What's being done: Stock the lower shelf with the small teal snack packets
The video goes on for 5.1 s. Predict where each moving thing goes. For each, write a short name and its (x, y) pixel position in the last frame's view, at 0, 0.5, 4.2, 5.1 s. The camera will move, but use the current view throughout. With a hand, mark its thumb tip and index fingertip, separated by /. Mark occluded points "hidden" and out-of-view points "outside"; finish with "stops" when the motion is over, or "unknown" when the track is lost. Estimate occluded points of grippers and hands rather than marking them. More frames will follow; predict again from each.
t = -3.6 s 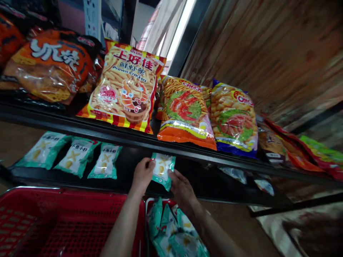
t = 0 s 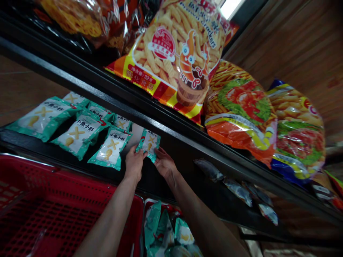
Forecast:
small teal snack packet: (149, 144) (149, 142) hidden (143, 133)

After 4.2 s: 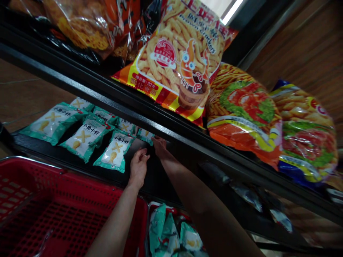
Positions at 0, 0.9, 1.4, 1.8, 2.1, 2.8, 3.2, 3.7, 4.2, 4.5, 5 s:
small teal snack packet: hidden hidden hidden hidden hidden hidden outside outside (231, 255) (233, 256) outside
left hand: (146, 155)/(147, 151) (146, 155)/(147, 151) (146, 156)/(149, 151) (152, 162)/(157, 160) (162, 181)/(166, 180) outside outside outside (205, 250)/(210, 251) outside outside

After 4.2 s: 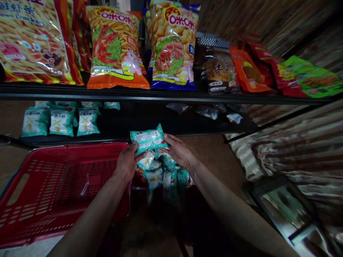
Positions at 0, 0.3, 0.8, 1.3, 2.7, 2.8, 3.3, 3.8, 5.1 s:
small teal snack packet: (148, 140) (151, 140) (157, 148) (154, 158) (139, 145) (139, 145) (145, 136) (145, 135) (142, 139)
left hand: (136, 143)/(139, 143) (142, 146)/(143, 146) (144, 152)/(143, 146) (156, 152)/(155, 146) (135, 140)/(136, 140) (135, 140)/(136, 140) (146, 148)/(143, 144) (149, 151)/(147, 143) (141, 141)/(141, 138)
right hand: (164, 136)/(162, 136) (165, 132)/(164, 132) (166, 133)/(165, 132) (157, 140)/(157, 140) (148, 148)/(146, 143) (148, 147)/(146, 142) (153, 139)/(151, 138) (151, 148)/(149, 136) (153, 151)/(147, 140)

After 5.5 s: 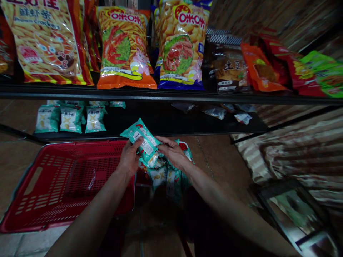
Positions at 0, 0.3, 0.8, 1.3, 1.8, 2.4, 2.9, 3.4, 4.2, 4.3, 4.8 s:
small teal snack packet: (142, 141) (143, 142) (141, 143) (143, 140) (148, 133) (144, 145) (143, 146) (137, 144) (142, 138) (144, 136) (146, 135)
left hand: (144, 138)/(141, 136) (144, 139)/(141, 136) (145, 139)/(140, 140) (141, 137)/(140, 137) (139, 137)/(137, 135) (132, 132)/(131, 134) (129, 133)/(126, 134) (124, 131)/(122, 133) (132, 135)/(133, 135) (136, 138)/(137, 137) (146, 145)/(145, 137)
right hand: (157, 147)/(154, 138) (158, 145)/(157, 139) (159, 146)/(150, 142) (145, 159)/(149, 136) (157, 142)/(157, 134) (155, 149)/(153, 146) (154, 150)/(153, 147) (149, 152)/(149, 152) (151, 149)/(153, 149) (152, 147)/(155, 148) (154, 144)/(154, 146)

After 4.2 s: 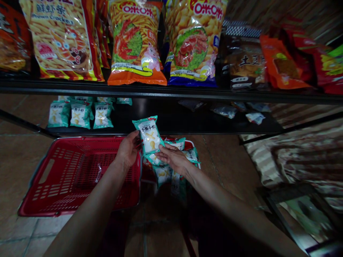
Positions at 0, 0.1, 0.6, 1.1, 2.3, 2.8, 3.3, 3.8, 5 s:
small teal snack packet: (149, 136) (151, 134) (153, 132) (159, 140) (165, 136) (161, 134) (145, 136) (148, 138) (148, 135)
left hand: (140, 132)/(141, 132) (144, 135)/(145, 134) (154, 143)/(152, 135) (158, 149)/(155, 141) (160, 147)/(158, 147) (155, 139)/(155, 138) (146, 137)/(145, 133) (145, 137)/(145, 135) (151, 140)/(147, 132)
right hand: (158, 146)/(160, 147) (159, 145)/(161, 146) (161, 142)/(161, 144) (166, 136)/(163, 133) (170, 133)/(169, 133) (165, 139)/(164, 132) (159, 144)/(163, 144) stops

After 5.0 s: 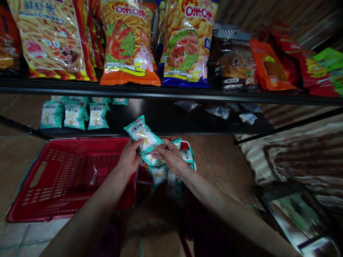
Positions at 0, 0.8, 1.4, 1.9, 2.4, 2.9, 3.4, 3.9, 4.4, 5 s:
small teal snack packet: (143, 135) (141, 138) (145, 131) (149, 121) (131, 111) (123, 105) (120, 102) (118, 102) stops
left hand: (145, 140)/(142, 133) (144, 142)/(140, 135) (146, 136)/(144, 127) (147, 125)/(148, 115) (130, 112)/(127, 106) (123, 114)/(118, 105) (121, 115)/(119, 105) (122, 115)/(119, 106) (123, 116)/(120, 107) (123, 116)/(121, 108)
right hand: (153, 146)/(159, 146) (155, 144)/(156, 150) (154, 145)/(154, 150) (156, 126)/(155, 124) (132, 114)/(139, 109) (124, 108)/(130, 103) (124, 105)/(127, 101) (123, 103)/(125, 101) (125, 104)/(126, 102) (128, 106)/(129, 104)

